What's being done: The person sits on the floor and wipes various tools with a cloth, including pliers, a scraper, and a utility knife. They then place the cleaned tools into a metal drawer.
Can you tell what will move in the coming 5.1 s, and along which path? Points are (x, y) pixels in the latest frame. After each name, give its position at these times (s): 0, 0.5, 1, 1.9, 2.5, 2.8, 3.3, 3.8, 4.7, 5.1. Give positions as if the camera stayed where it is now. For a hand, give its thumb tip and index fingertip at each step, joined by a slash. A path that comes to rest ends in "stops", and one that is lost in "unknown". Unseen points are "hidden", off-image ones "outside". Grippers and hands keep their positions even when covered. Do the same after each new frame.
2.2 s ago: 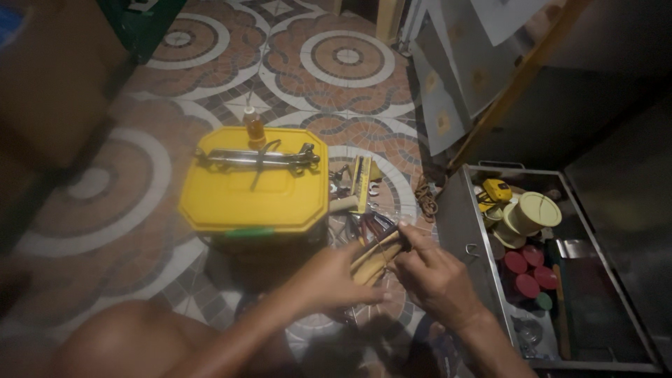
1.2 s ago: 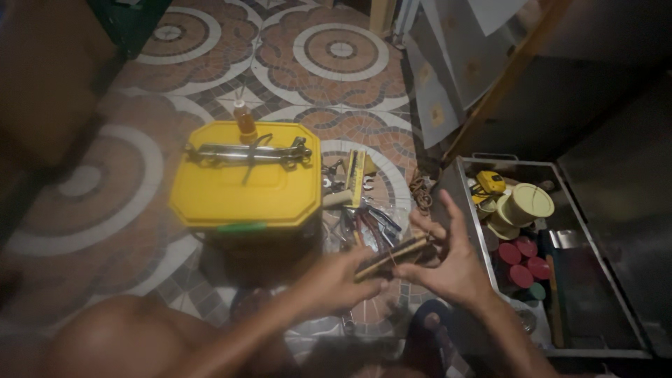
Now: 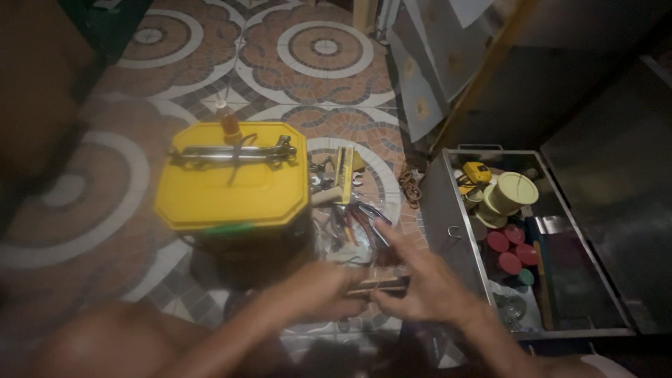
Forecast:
bundle of wooden-handled tools: (376, 286) (365, 275) (424, 223) (533, 274) (484, 201) (487, 172) (522, 170) (516, 182) (522, 186) (520, 181)
left hand: (356, 309)/(366, 294) (363, 295)/(374, 274) (419, 242)/(421, 202) (475, 294)/(488, 265) (457, 273)/(473, 241) (463, 269)/(472, 240) (463, 263)/(473, 240) (455, 259)/(471, 241) (446, 260)/(467, 244) (452, 263)/(469, 243)
right hand: (377, 297)/(377, 221) (380, 292)/(368, 270) (466, 236)/(459, 225) (540, 286)/(541, 289) (489, 212)/(494, 212) (506, 187)/(509, 178) (539, 183)/(544, 169) (532, 192)/(531, 179) (541, 197)/(550, 197) (512, 167)/(512, 165)

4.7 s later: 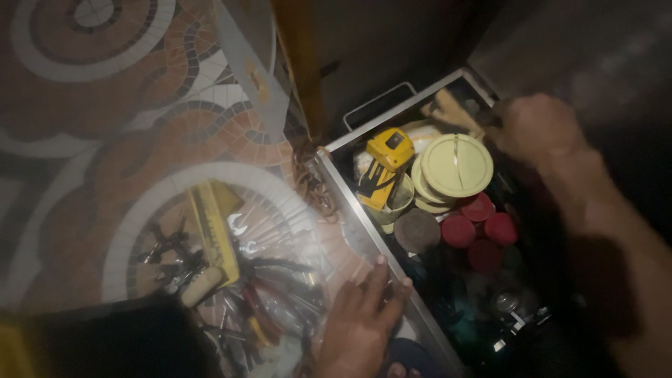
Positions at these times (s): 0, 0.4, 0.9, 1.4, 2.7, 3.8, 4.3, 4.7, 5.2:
bundle of wooden-handled tools: (460, 116) (451, 116) (438, 116) stops
clear plastic bag: (268, 286) (268, 286) (268, 286) (268, 286) (268, 286) (284, 296) (301, 287) (325, 289) (328, 292)
brown bungee cord with hook: (314, 184) (314, 184) (314, 184) (314, 184) (304, 226) (284, 209) stops
left hand: (385, 321)/(406, 283) (394, 323)/(408, 282) (399, 308)/(400, 271) (396, 303)/(408, 282) outside outside outside outside outside
right hand: (491, 129)/(504, 120) (429, 136)/(429, 126) (332, 149)/(346, 146) (330, 153)/(321, 142) (231, 238)/(238, 202) (316, 290)/(314, 298) (318, 291)/(320, 297) (346, 281)/(338, 285) (337, 289)/(335, 277)

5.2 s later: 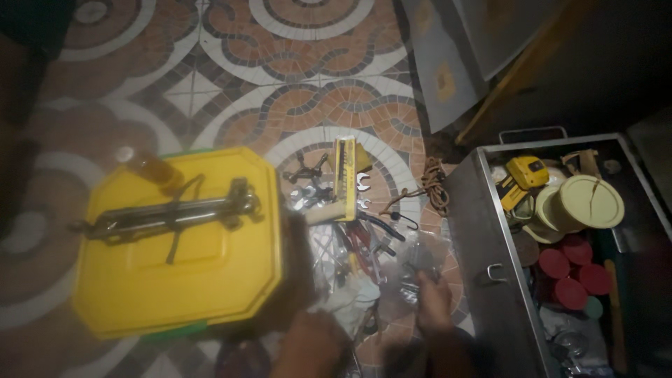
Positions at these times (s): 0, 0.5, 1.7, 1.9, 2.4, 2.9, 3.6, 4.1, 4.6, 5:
tile cutter in yellow packaging: (345, 180) (345, 180) (345, 180) (345, 180) (352, 174) (373, 193) (384, 212) (400, 286) (299, 255) (295, 253)
white wiping cloth: (352, 301) (352, 301) (352, 301) (352, 301) (352, 301) (352, 301) (352, 301) (352, 301) (352, 301) (356, 283)
clear plastic bag: (410, 273) (423, 259) (447, 275) stops
left hand: (330, 347)/(331, 340) (331, 344)/(327, 343) (339, 340)/(334, 331) (359, 321)/(355, 305) (356, 275)/(357, 255) (351, 287)/(351, 265) (334, 264)/(365, 220) (307, 305)/(325, 263) (286, 312)/(280, 284) (294, 326)/(305, 285)
right hand: (421, 274)/(420, 264) (438, 274)/(436, 270) (353, 244)/(354, 244) (353, 223)/(359, 214) (356, 209)/(364, 198) (389, 217)/(386, 218) (477, 219)/(461, 217) (485, 243)/(457, 242) (405, 220)/(400, 228) (331, 308)/(337, 275)

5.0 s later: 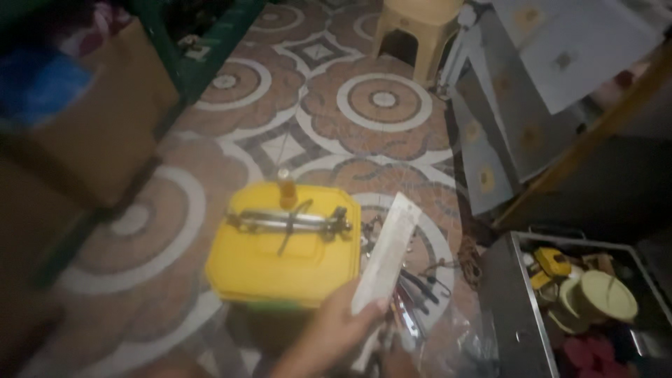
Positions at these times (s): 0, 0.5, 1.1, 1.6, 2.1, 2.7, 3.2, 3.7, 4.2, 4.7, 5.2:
tile cutter in yellow packaging: (385, 257) (381, 259) (394, 278) (420, 318) (420, 296) (471, 330) (467, 320) (468, 316) (460, 325) (456, 325) (465, 336)
white wiping cloth: (401, 322) (414, 287) (435, 231) (447, 272) (415, 305) (513, 296) (481, 342) (469, 343) (455, 300) (454, 306) (509, 300)
left hand: (380, 305)/(382, 287) (374, 286)/(380, 269) (383, 282)/(394, 289) (400, 321)/(413, 326) (388, 315)/(405, 321) (450, 338)/(456, 334) (455, 341)/(433, 305) outside/(420, 322) outside/(442, 353) outside/(442, 353) outside/(445, 363)
right hand: (371, 342)/(380, 312) (392, 329)/(405, 314) (450, 248)/(453, 218) (431, 307)/(442, 267) (405, 339)/(408, 302) (519, 294)/(517, 281) (462, 323)/(460, 308) (466, 328)/(461, 319) (463, 323)/(466, 300) (453, 337)/(459, 326) (516, 303)/(518, 300)

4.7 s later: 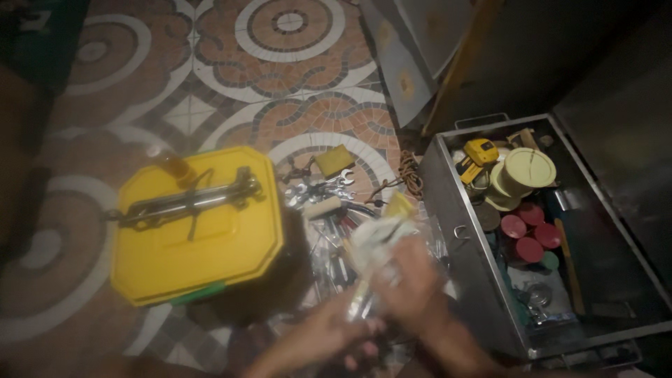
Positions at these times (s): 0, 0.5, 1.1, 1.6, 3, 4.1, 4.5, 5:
tile cutter in yellow packaging: (380, 262) (390, 270) (381, 252) (396, 268) (393, 245) (408, 289) (404, 284) (410, 276)
white wiping cloth: (378, 242) (438, 215) (394, 294) (452, 245) (360, 282) (480, 238) (472, 252) hidden
left hand: (372, 326)/(377, 289) (379, 333)/(382, 298) (375, 321)/(381, 294) (372, 336)/(378, 314) (361, 294)/(373, 304) (386, 341)/(387, 331) (375, 343)/(383, 329) (371, 340)/(379, 329)
right hand: (380, 274)/(381, 263) (443, 217)/(445, 213) (387, 272)/(377, 269) (449, 221)/(438, 212) (390, 309)/(381, 277) (489, 226)/(487, 218) (478, 242)/(478, 230) (448, 280)/(428, 263)

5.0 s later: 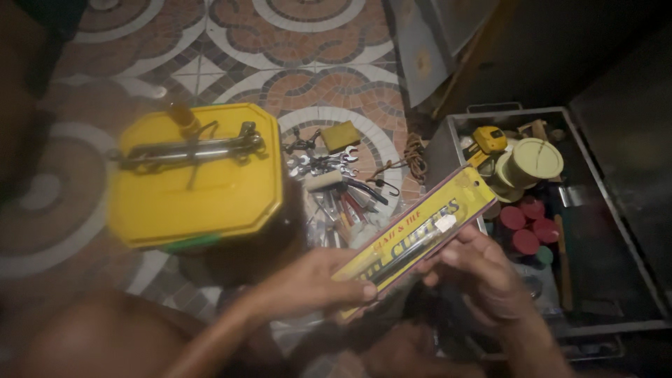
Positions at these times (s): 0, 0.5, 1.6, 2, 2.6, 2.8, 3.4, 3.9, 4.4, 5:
tile cutter in yellow packaging: (414, 242) (429, 237) (443, 234) (432, 238) (436, 233) (437, 235) (437, 234) (439, 226) (434, 175) (465, 66)
left hand: (371, 294)/(378, 288) (369, 291)/(371, 287) (360, 282)/(367, 275) (364, 290)/(363, 291) (368, 290)/(364, 294) (367, 289)/(367, 282) (361, 282)/(362, 262) (374, 275)/(375, 259) (373, 257)/(371, 248) (389, 269)/(374, 246)
right hand: (451, 250)/(431, 233) (467, 245)/(442, 242) (493, 226)/(472, 219) (482, 226)/(461, 221) (472, 228)/(460, 219) (471, 227)/(461, 217) (455, 239)/(453, 232) (432, 243)/(429, 231) (413, 200)/(408, 184) (445, 83)/(427, 80)

